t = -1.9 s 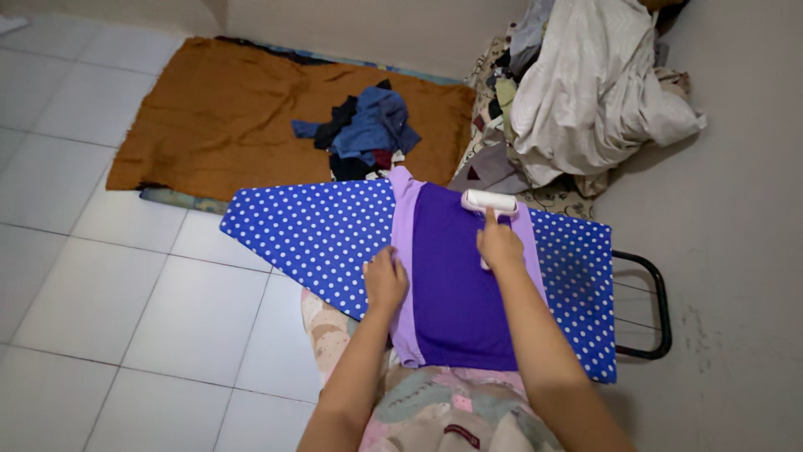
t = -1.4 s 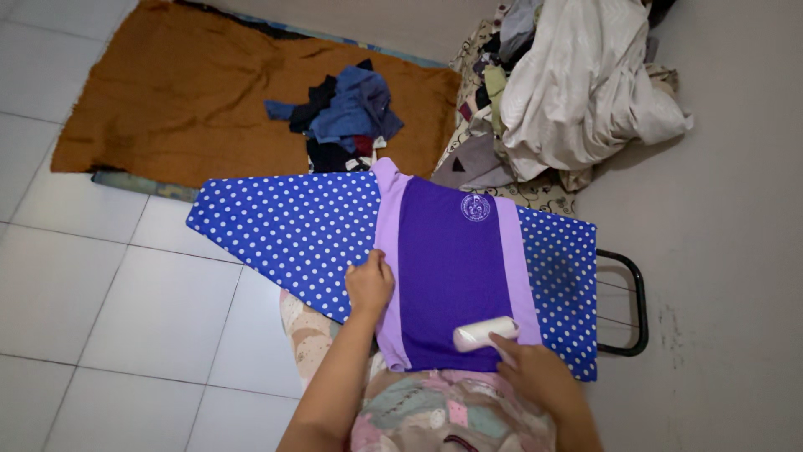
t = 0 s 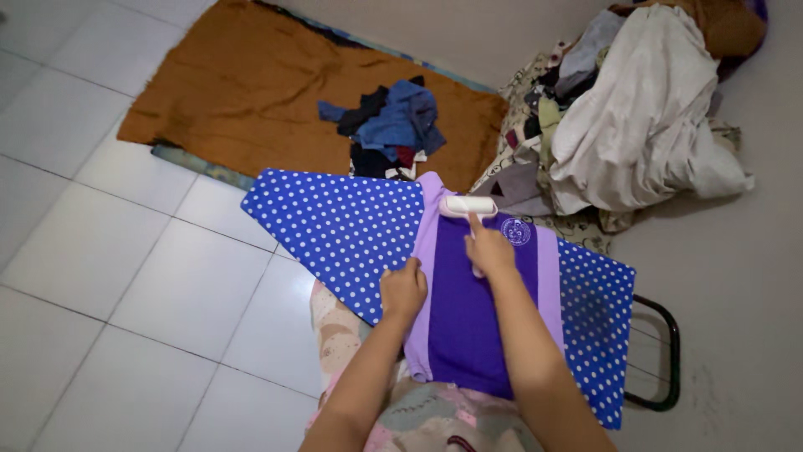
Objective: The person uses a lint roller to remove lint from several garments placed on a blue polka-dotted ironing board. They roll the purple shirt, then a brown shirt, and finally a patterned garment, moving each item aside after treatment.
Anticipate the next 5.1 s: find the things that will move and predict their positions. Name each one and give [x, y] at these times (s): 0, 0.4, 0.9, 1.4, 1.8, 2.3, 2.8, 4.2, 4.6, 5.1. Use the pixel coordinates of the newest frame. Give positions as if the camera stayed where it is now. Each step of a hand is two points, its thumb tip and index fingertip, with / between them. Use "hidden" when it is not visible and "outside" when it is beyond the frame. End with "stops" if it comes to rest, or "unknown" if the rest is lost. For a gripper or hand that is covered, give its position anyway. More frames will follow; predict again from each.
pink lint roller: [469, 211] [475, 330] [543, 305] [537, 283] [557, 316] [570, 229] [727, 221] [488, 283] [518, 299] [521, 289]
purple and lilac shirt: [483, 295] [483, 295] [483, 295] [483, 295] [483, 295] [480, 284] [561, 178] [495, 277] stops
left hand: [417, 270]/[417, 266] [417, 270]/[416, 262] [488, 330]/[485, 288] [446, 289]/[438, 259] [429, 268]/[411, 246] [439, 218]/[428, 219] [461, 171]/[458, 173] [435, 277]/[433, 251] [431, 275]/[430, 251] [427, 272]/[428, 249]
right hand: [465, 241]/[471, 216] [482, 355]/[477, 329] [535, 332]/[543, 309] [534, 301]/[536, 282] [567, 360]/[583, 336] [544, 242]/[555, 236] [658, 253]/[684, 242] [502, 291]/[506, 283] [536, 307]/[538, 297] [535, 296]/[538, 288]

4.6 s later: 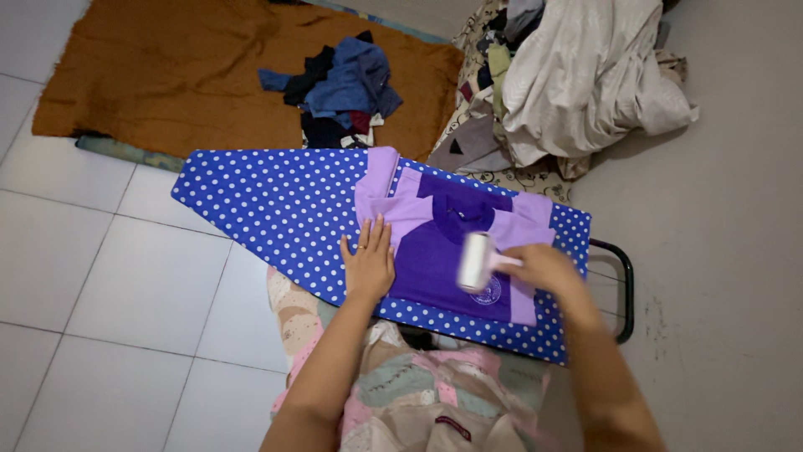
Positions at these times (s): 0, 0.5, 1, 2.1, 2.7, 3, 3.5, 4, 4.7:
pink lint roller: [479, 262] [483, 251] [408, 230] [442, 238] [415, 240] [438, 245] [459, 255] [453, 254] [405, 238]
left hand: [390, 249]/[387, 224] [386, 247]/[384, 223] [384, 242]/[377, 220] [381, 243]/[373, 224] [374, 245]/[361, 229] [369, 243]/[357, 228] [375, 246]/[362, 230] [384, 245]/[367, 231] [372, 240]/[375, 229]
right hand: [497, 269]/[499, 258] [496, 257]/[500, 249] [429, 236]/[431, 226] [465, 245]/[467, 237] [440, 245]/[438, 246] [459, 251]/[458, 247] [475, 260]/[476, 254] [469, 262]/[471, 254] [425, 248]/[427, 238]

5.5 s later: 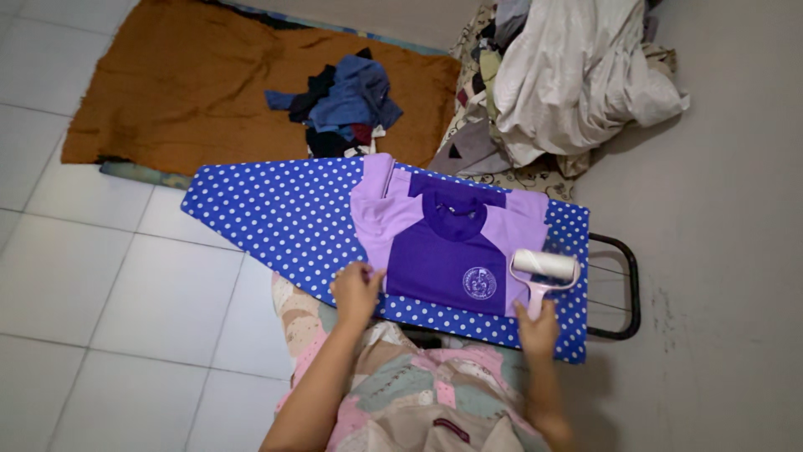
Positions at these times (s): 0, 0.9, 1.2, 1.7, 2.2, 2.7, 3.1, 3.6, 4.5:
pink lint roller: [542, 274] [762, 276] [608, 246] [503, 284] [493, 299] [428, 206] [453, 310] [516, 229] [503, 243]
purple and lilac shirt: [449, 242] [496, 326] [459, 275] [450, 271] [442, 262] [441, 273] stops
left hand: [383, 270]/[368, 270] [387, 264]/[381, 266] [397, 250]/[394, 247] [417, 232]/[402, 225] [402, 225]/[397, 208] [379, 273]/[372, 248] [394, 268]/[388, 244] [422, 268]/[407, 234] [447, 281]/[403, 243]
right hand: [516, 302]/[534, 301] [652, 309]/[670, 315] [566, 283]/[581, 273] [511, 320]/[527, 297] [512, 334]/[520, 305] [427, 227]/[437, 205] [469, 329]/[473, 307] [508, 249]/[521, 235] [502, 266]/[515, 249]

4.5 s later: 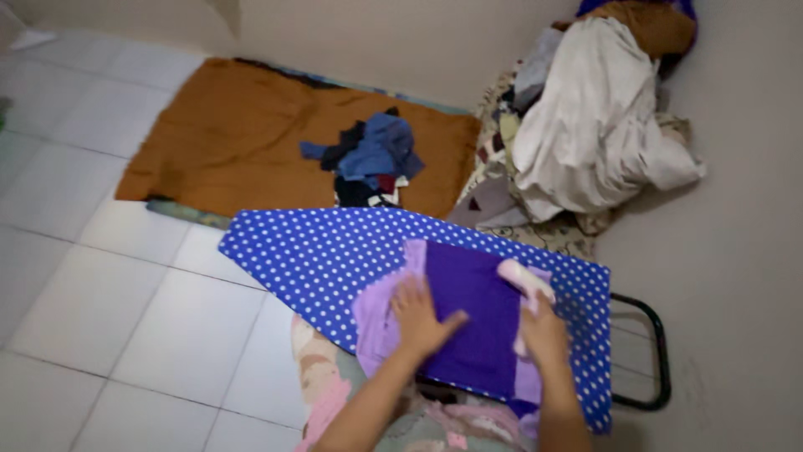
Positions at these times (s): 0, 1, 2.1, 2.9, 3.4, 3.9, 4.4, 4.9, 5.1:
pink lint roller: [526, 285] [571, 311] [581, 293] [577, 292] [580, 289] [577, 307] [554, 315] [531, 308] [531, 308]
purple and lilac shirt: [458, 319] [368, 136] [363, 149] stops
olive green and cream shirt: [508, 129] [508, 129] [508, 129] [517, 101] [502, 126] [397, 295] [321, 270] [325, 236] [325, 236]
left hand: [466, 321]/[424, 280] [413, 189]/[413, 190] [491, 146]/[502, 159] [490, 73]/[530, 92] [357, 72]/[448, 61] [428, 310]/[412, 272] [348, 275]/[338, 261] [454, 279]/[448, 258] [475, 265]/[463, 244]
right hand: [524, 309]/[538, 292] [566, 339]/[584, 325] [551, 312]/[557, 305] [545, 307]/[551, 301] [548, 306]/[555, 297] [548, 323]/[555, 313] [534, 351]/[543, 332] [564, 315]/[617, 310] [565, 254]/[605, 233]

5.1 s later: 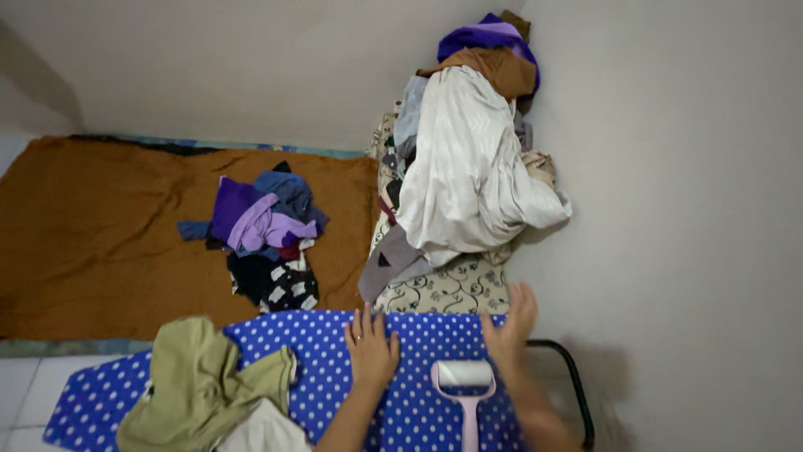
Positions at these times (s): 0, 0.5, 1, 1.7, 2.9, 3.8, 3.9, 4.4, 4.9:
large white cloth: [474, 169] [470, 171] [497, 222] [497, 215] stops
bundle of dark and olive clothes: hidden hidden [446, 170] [446, 170] [375, 221] [206, 408] stops
left hand: [394, 338]/[378, 316] [387, 337]/[369, 315] [389, 348]/[371, 326] [389, 351]/[371, 326] [268, 344]/[268, 335] [331, 338]/[302, 319] [358, 330]/[334, 309] [384, 321]/[353, 296] [381, 325]/[351, 301]
right hand: [481, 309]/[512, 282] [467, 180]/[489, 140] [483, 279]/[491, 262] [440, 187]/[441, 140] [416, 250]/[415, 199] [423, 295]/[420, 287] [428, 289]/[425, 282] [409, 241]/[420, 221] [455, 215]/[458, 217]

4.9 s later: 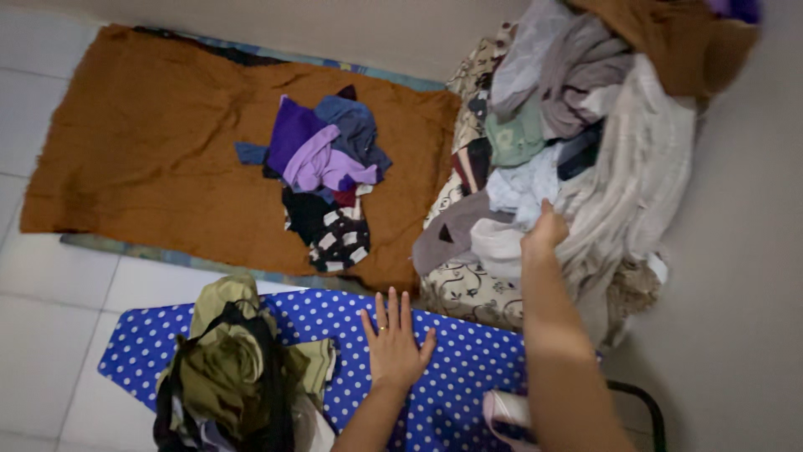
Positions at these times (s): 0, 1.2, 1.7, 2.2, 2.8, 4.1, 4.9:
pale patterned garment: [527, 188] hidden outside [109, 227] [210, 337] [220, 262] [220, 262]
mint green garment: [514, 132] [514, 132] [514, 132] [514, 132] [514, 132] [375, 151] [385, 172]
left hand: [431, 330]/[401, 294] [542, 297]/[521, 248] [503, 357]/[471, 283] [174, 353]/[129, 337] [186, 330]/[141, 315] [390, 165]/[392, 159] [403, 161]/[393, 154]

